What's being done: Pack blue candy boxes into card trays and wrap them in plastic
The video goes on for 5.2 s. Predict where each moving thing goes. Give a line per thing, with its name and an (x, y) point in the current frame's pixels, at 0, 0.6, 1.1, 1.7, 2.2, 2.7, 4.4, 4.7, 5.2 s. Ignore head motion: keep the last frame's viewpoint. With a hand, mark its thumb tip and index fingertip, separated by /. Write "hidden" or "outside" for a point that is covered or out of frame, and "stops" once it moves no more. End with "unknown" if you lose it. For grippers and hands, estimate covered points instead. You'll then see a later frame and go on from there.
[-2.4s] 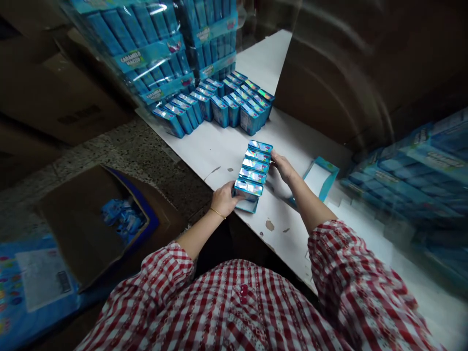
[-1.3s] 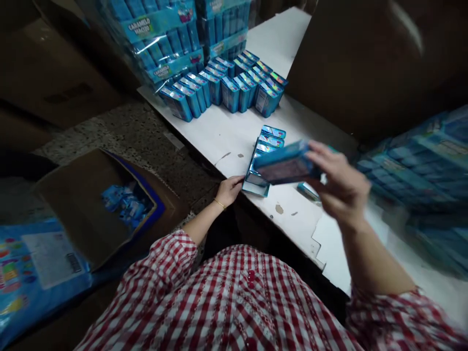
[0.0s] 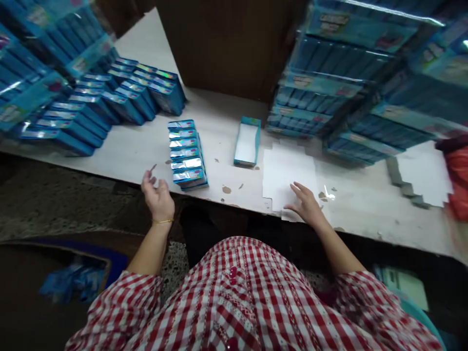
teal card tray with candy boxes: (187, 156) (187, 156) (187, 156) (187, 156) (187, 156) (187, 156) (204, 205) (208, 197) (207, 192)
single blue candy box: (189, 177) (189, 177) (189, 177) (189, 177) (189, 177) (189, 177) (212, 232) (215, 227) (216, 222)
clear plastic bag: (322, 195) (338, 206) (294, 209) (210, 197) (211, 208) (164, 115) (184, 138) (189, 142) (192, 138)
left hand: (160, 181)/(145, 171) (208, 204)/(198, 190) (268, 217)/(265, 207) (210, 197)/(196, 176) (196, 195)/(197, 184) (129, 118)/(123, 109) (180, 173)/(174, 167) (186, 171)/(185, 164) (184, 167)/(189, 169)
right hand: (283, 203)/(287, 184) (331, 205)/(333, 199) (302, 199)/(299, 199) (211, 188)/(219, 189) (213, 193)/(216, 194) (209, 113)/(203, 110) (214, 165)/(214, 156) (219, 164)/(220, 166) (219, 154)/(222, 161)

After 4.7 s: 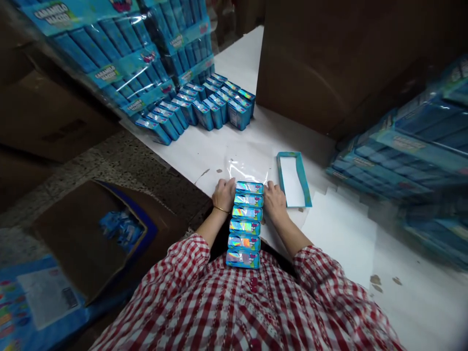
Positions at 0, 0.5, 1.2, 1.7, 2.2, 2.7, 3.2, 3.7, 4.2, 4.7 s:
clear plastic bag: (249, 166) (250, 164) (248, 161) (246, 162) (245, 161) (246, 155) (251, 152) (251, 154) (257, 152) (252, 157)
left hand: (233, 187)/(234, 179) (233, 183)/(236, 185) (234, 174)/(234, 174) (233, 177)/(233, 177) (233, 178)/(234, 177) (232, 180)/(233, 181) (234, 181)/(236, 181) (236, 182)/(238, 183) (234, 186)/(232, 185) (234, 188)/(233, 195)
right hand: (266, 192)/(264, 193) (269, 182)/(268, 189) (266, 174)/(264, 178) (263, 185)/(259, 186) (263, 186)/(259, 186) (266, 182)/(261, 185) (267, 184)/(263, 184) (271, 179)/(265, 181) (266, 193)/(265, 189) (266, 191)/(264, 196)

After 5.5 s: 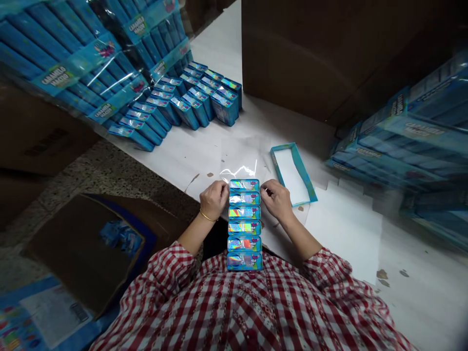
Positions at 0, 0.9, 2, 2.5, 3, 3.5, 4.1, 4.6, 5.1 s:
teal card tray with candy boxes: (244, 224) (244, 224) (241, 223) (241, 227) (241, 195) (241, 191) (240, 198) (231, 196) (232, 198)
single blue candy box: (244, 260) (244, 260) (241, 260) (241, 263) (238, 218) (240, 209) (238, 214) (202, 198) (202, 199)
clear plastic bag: (240, 162) (241, 154) (240, 157) (245, 208) (241, 196) (240, 195) (240, 201) (229, 194) (230, 195)
stack of flat white card blanks: (345, 226) (345, 226) (345, 226) (345, 226) (345, 226) (345, 226) (345, 226) (345, 226) (318, 242)
left hand: (227, 187)/(227, 188) (223, 201)/(225, 198) (227, 201)/(226, 204) (224, 251)/(222, 254) (221, 231)/(222, 232) (225, 223)/(227, 229) (218, 233)/(225, 235) (190, 202)/(185, 195) (199, 207)/(190, 194)
right hand: (262, 189)/(260, 193) (261, 203)/(261, 205) (259, 197)/(256, 199) (264, 250)/(263, 254) (258, 240)/(254, 242) (238, 241)/(230, 233) (249, 157)/(252, 144) (275, 171)/(271, 172) (331, 236)/(357, 234)

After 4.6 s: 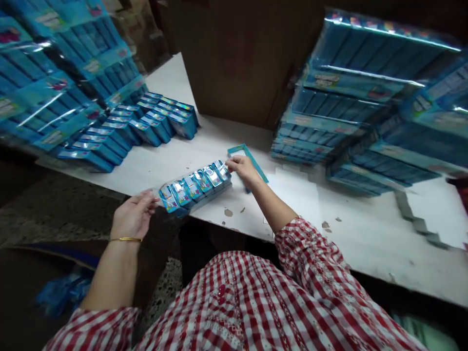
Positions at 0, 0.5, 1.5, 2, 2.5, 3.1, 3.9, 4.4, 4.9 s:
teal card tray with candy boxes: (195, 187) (196, 189) (193, 183) (196, 182) (197, 181) (197, 181) (190, 186) (284, 174) (301, 161)
single blue candy box: (170, 199) (171, 201) (174, 199) (177, 197) (179, 196) (179, 196) (169, 199) (251, 170) (277, 160)
clear plastic bag: (193, 187) (194, 189) (195, 183) (197, 182) (196, 182) (196, 182) (190, 184) (283, 171) (301, 159)
stack of flat white card blanks: (294, 195) (279, 216) (246, 207) stops
left hand: (155, 197)/(150, 195) (166, 201)/(156, 194) (145, 200)/(152, 201) (167, 204)/(169, 203) (167, 202)/(171, 202) (156, 203)/(165, 202) (151, 198)/(152, 199) (252, 149)/(249, 152) (261, 156)/(262, 158)
right hand: (228, 163)/(227, 165) (285, 207)/(303, 201) (217, 148)/(220, 155) unknown

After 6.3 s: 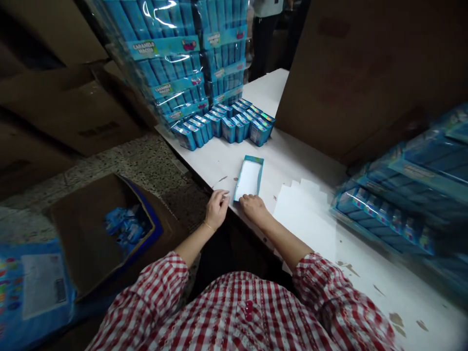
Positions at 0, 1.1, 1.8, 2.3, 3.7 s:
teal card tray: (249, 179) (244, 187) (248, 196) (251, 190) (252, 189)
three blue candy boxes: (260, 130) (257, 148) (247, 169) (254, 171) (254, 171)
left hand: (226, 197)/(229, 194) (234, 193)/(235, 181) (235, 196)/(237, 182) (243, 188)/(237, 176) unknown
right hand: (242, 201)/(241, 204) (258, 159)/(255, 129) (252, 180)/(246, 153) (249, 170)/(248, 145) (243, 131)/(242, 124)

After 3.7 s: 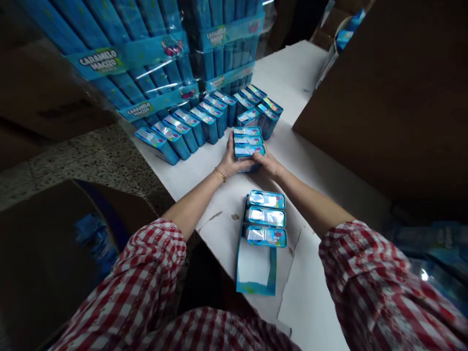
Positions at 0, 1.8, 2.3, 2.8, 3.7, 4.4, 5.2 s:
teal card tray: (260, 249) (262, 275) (269, 278) (276, 282) stops
three blue candy boxes: (265, 217) (275, 234) (278, 237) (282, 241) stops
three blue candy boxes: (249, 145) (256, 286) (268, 304) (284, 329) stops
clear plastic bag: hidden hidden hidden hidden outside outside (361, 220)
right hand: (252, 152)/(250, 131) outside outside outside outside outside (464, 262)/(420, 217)

